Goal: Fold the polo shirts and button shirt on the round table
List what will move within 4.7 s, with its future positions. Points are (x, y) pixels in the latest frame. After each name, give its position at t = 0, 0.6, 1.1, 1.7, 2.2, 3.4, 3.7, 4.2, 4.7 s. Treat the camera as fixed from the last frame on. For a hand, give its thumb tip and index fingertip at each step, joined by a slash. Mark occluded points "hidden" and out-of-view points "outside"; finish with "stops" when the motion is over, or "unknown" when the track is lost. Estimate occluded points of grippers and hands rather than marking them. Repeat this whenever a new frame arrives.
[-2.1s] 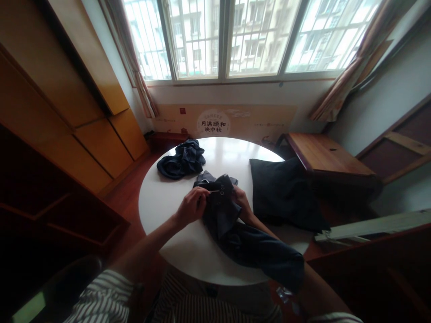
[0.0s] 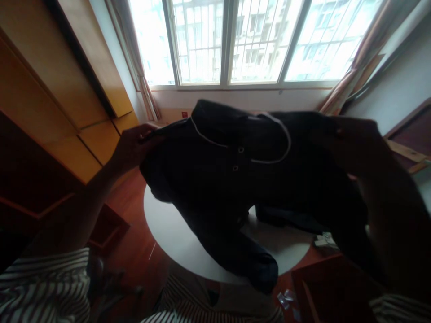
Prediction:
dark gray polo shirt with white trim: (236, 184) (218, 196) (215, 196) (219, 208) (217, 207) (221, 209) (221, 209) (219, 206) (221, 205)
left hand: (167, 138)/(164, 138) (205, 173)/(209, 172) (200, 236)/(203, 212) (185, 254)/(189, 256) (224, 193)/(224, 182) unknown
right hand: (302, 137)/(295, 132) (242, 178)/(243, 173) (237, 258)/(232, 234) (267, 219)/(265, 226) (232, 167)/(234, 161) (243, 156)/(245, 157) (241, 159)/(242, 158) (235, 155)/(230, 149) (228, 151)/(228, 154)

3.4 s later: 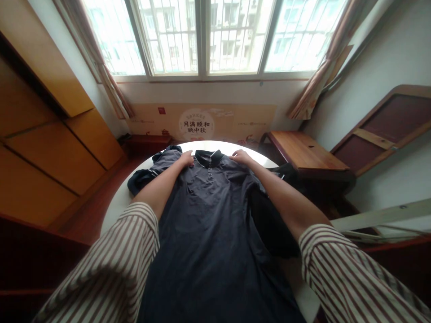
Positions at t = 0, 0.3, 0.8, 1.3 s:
right hand: (230, 158)/(232, 159) (228, 161)/(228, 160) (220, 157)/(214, 151) (212, 154)/(213, 156)

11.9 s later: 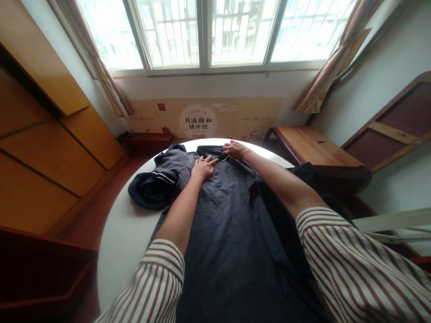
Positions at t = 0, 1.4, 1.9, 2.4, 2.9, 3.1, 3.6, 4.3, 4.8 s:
dark gray polo shirt with white trim: (224, 220) (223, 220) (223, 217) (222, 214) (222, 214) (221, 217) (216, 230) (216, 226) (218, 242)
left hand: (213, 167)/(218, 158) (212, 167)/(218, 158) (212, 167)/(217, 158) (212, 167)/(218, 158) (213, 167)/(217, 159) (210, 164)/(215, 157) (202, 292)/(218, 268) outside/(154, 313) (147, 204)/(147, 206)
right hand: (227, 153)/(228, 155) (224, 152)/(224, 154) (225, 152)/(225, 154) (229, 153)/(228, 155) (227, 146)/(228, 146) (233, 155)/(232, 153) (274, 319)/(256, 280) outside (295, 187)/(299, 189)

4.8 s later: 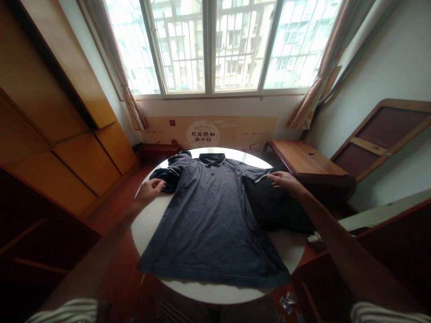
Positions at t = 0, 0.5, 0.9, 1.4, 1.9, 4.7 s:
dark gray polo shirt with white trim: (211, 214) (211, 214) (211, 214) (210, 212) (210, 209) (204, 223)

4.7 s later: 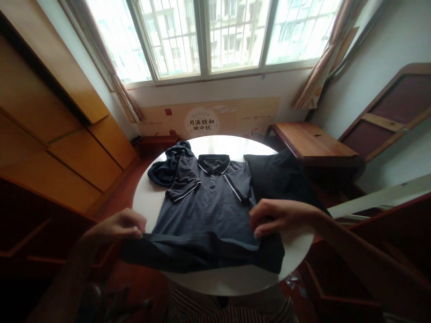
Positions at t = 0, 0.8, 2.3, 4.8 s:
dark gray polo shirt with white trim: (207, 215) (210, 218) (204, 200) (216, 126)
left hand: (143, 226)/(139, 231) (190, 159)/(186, 155) (149, 248)/(156, 245) (143, 139)/(145, 140)
right hand: (254, 231)/(256, 234) (236, 157)/(237, 157) (261, 237)/(253, 236) (318, 141)/(310, 133)

